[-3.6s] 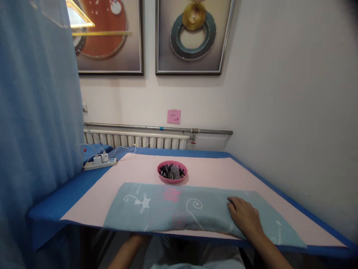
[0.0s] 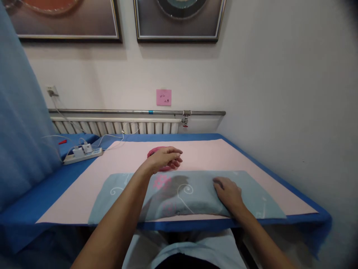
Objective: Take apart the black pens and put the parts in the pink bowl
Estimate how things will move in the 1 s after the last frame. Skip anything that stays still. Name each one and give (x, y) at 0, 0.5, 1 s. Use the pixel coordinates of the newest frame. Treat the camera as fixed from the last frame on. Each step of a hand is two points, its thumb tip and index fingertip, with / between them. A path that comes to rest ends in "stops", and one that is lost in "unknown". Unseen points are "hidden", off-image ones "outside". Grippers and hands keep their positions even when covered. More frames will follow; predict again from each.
left hand: (182, 155)/(184, 154) (155, 133)/(157, 135) (152, 150)/(152, 156)
right hand: (217, 182)/(212, 180) (195, 149)/(191, 149) (177, 148)/(174, 153)

